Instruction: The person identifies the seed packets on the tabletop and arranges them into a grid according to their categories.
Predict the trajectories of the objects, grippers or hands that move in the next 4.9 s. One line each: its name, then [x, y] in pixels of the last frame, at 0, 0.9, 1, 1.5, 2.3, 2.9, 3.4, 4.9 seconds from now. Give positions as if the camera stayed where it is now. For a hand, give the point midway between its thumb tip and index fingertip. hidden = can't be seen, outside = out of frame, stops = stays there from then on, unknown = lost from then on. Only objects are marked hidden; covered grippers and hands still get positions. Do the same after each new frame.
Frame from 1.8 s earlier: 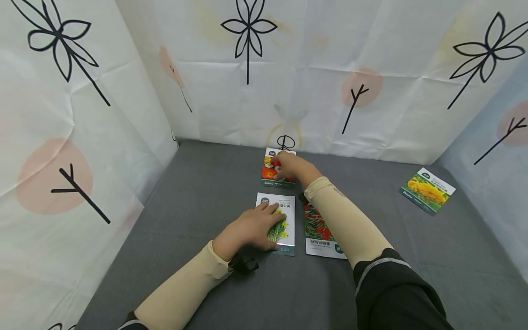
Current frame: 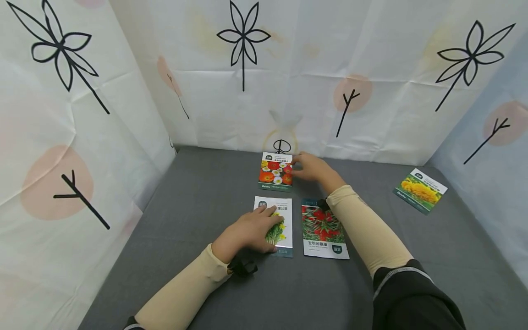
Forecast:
right hand: [290, 170] [304, 171] [305, 171] [310, 173] [320, 174] [326, 173] [339, 174] [388, 185]

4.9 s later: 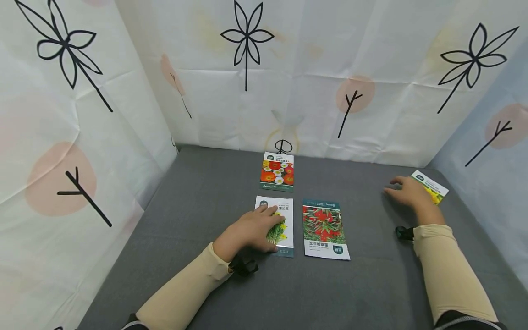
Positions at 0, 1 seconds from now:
right hand: [390, 186] [411, 190]

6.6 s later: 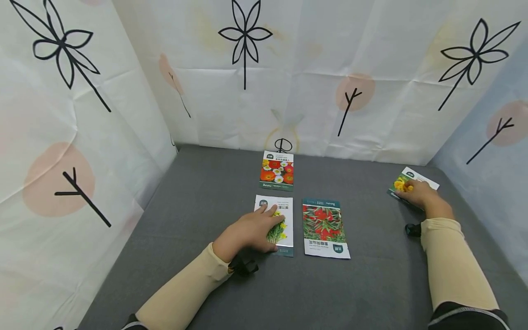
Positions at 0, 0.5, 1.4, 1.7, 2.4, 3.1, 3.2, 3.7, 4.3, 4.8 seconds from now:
yellow marigold seed packet: [413, 188] [411, 187] [406, 186] [404, 186] [400, 185] [396, 183] [395, 183] [392, 182] [388, 180] [384, 179]

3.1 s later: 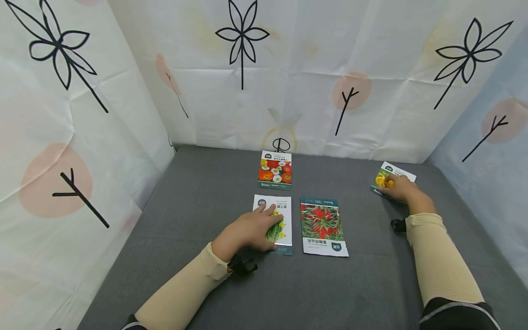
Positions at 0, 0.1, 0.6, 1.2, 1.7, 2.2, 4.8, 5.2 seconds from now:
yellow marigold seed packet: [393, 182] [392, 182] [389, 181] [385, 179] [381, 177] [379, 176] [366, 174] [364, 174]
right hand: [386, 185] [385, 185] [383, 184] [379, 183] [375, 182] [373, 180] [358, 178] [356, 179]

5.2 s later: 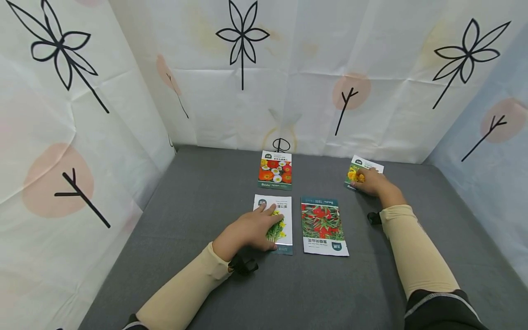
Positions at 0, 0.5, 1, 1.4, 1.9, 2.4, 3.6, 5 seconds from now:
yellow marigold seed packet: [364, 174] [360, 174] [356, 173] [354, 173] [352, 172] [349, 173] [342, 173] [333, 174]
right hand: [356, 178] [352, 178] [349, 177] [346, 177] [343, 177] [341, 177] [334, 178] [325, 180]

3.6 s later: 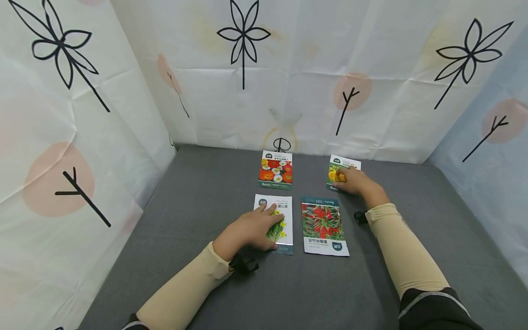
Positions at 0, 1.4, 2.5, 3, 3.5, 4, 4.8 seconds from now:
yellow marigold seed packet: [343, 173] [334, 174] [327, 175] [324, 174] [322, 175] [318, 174] hidden
right hand: [335, 178] [325, 180] [318, 180] [316, 181] [314, 180] [310, 180] unknown

